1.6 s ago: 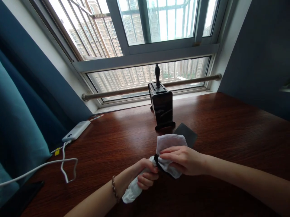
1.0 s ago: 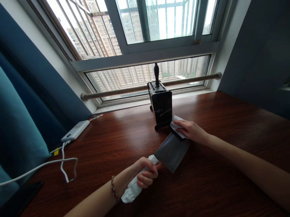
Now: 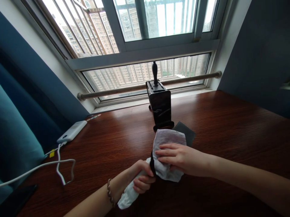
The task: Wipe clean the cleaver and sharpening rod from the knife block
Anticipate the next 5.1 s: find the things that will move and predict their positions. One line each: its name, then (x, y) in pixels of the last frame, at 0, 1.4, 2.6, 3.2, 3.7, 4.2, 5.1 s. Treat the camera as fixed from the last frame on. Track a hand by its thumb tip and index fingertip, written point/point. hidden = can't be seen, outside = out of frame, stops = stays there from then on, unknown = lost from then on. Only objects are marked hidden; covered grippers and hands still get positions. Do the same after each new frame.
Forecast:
cleaver with white-wrapped handle: (152, 163) (166, 156) (164, 153) (161, 152) (162, 143) (166, 150) (156, 148)
white and black cleaning cloth: (168, 152) (188, 131) (187, 119) (176, 151) (196, 118) (186, 129) (165, 154)
left hand: (151, 176)/(140, 178) (150, 176)/(152, 172) (148, 173)/(151, 170) (148, 175)/(150, 170) (152, 174)/(150, 169) (160, 169)/(152, 165) (156, 168)/(152, 166)
right hand: (168, 167)/(159, 162) (184, 128)/(181, 126) (187, 118)/(185, 116) (180, 156)/(177, 156) (194, 113)/(191, 111) unknown

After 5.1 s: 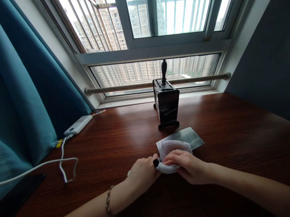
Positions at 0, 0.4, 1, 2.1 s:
cleaver with white-wrapped handle: (161, 147) (164, 146) (165, 160) (167, 140)
white and black cleaning cloth: (173, 153) (169, 159) (176, 145) (194, 128)
left hand: (161, 167)/(158, 164) (163, 168)/(158, 165) (166, 168)/(158, 165) (156, 175)/(150, 148)
right hand: (178, 171)/(165, 167) (173, 165)/(164, 161) (173, 154)/(166, 141) (190, 122)/(189, 126)

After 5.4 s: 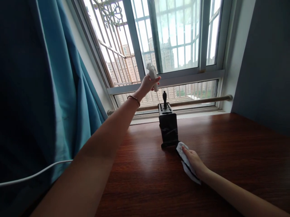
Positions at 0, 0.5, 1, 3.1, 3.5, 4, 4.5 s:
cleaver with white-wrapped handle: (155, 86) (161, 102) (160, 99) stops
white and black cleaning cloth: hidden (186, 160) (186, 160) (181, 146) (195, 164) (193, 156) (190, 149)
sharpening rod with black handle: (165, 100) (165, 100) (165, 100) (179, 110) (203, 150) (194, 155) (177, 146)
left hand: (161, 78)/(156, 78) (164, 97)/(161, 100) (165, 96)/(157, 91) (140, 95)/(144, 98) (155, 137)/(156, 138) (177, 181)/(176, 179) (169, 167)/(164, 171)

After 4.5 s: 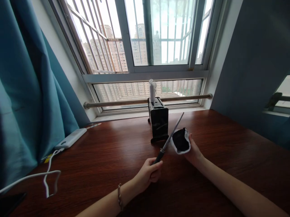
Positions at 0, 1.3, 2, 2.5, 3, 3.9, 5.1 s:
white and black cleaning cloth: (180, 142) (175, 154) (174, 148) (183, 135) (187, 134) (193, 131) (193, 132)
sharpening rod with black handle: (169, 140) (179, 151) (175, 150) stops
left hand: (163, 162)/(157, 166) (169, 172)/(166, 172) (167, 171)/(166, 169) (167, 167)/(162, 168) (163, 171)/(161, 174) (156, 170)/(155, 170) (164, 174)/(158, 172)
right hand: (188, 134)/(181, 133) (175, 148)/(167, 150) (174, 152)/(171, 148) (182, 137)/(181, 135) unknown

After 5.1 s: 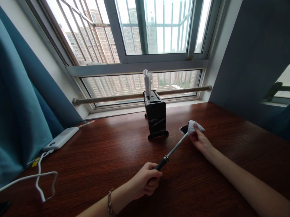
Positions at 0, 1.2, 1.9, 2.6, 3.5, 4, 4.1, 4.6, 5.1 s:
white and black cleaning cloth: (192, 128) (189, 130) (194, 125) (180, 138) (175, 147) (184, 133) (187, 132) (193, 128) (192, 126)
left hand: (162, 175)/(156, 173) (163, 173)/(158, 174) (158, 169)/(155, 174) (160, 174)/(158, 178) (164, 172)/(163, 172) (164, 170)/(160, 172) (165, 170)/(160, 172) (164, 173)/(160, 173) (161, 172)/(158, 171)
right hand: (192, 125)/(194, 124) (189, 127)/(188, 125) (195, 122)/(196, 121) (177, 143)/(176, 138) (171, 153)/(169, 146) (182, 134)/(181, 132) (184, 131)/(184, 130) (193, 126)/(194, 124) (194, 123)/(194, 122)

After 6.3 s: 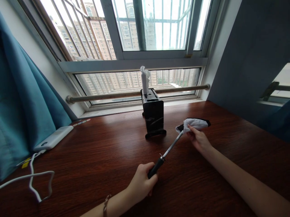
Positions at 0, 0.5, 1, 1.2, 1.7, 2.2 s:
white and black cleaning cloth: (193, 125) (191, 123) (190, 125) (190, 126) (187, 127) (172, 148)
left hand: (157, 175)/(155, 177) (154, 173)/(150, 173) (156, 176)/(155, 180) (156, 174)/(154, 179) (157, 169)/(154, 171) (158, 174)/(158, 173)

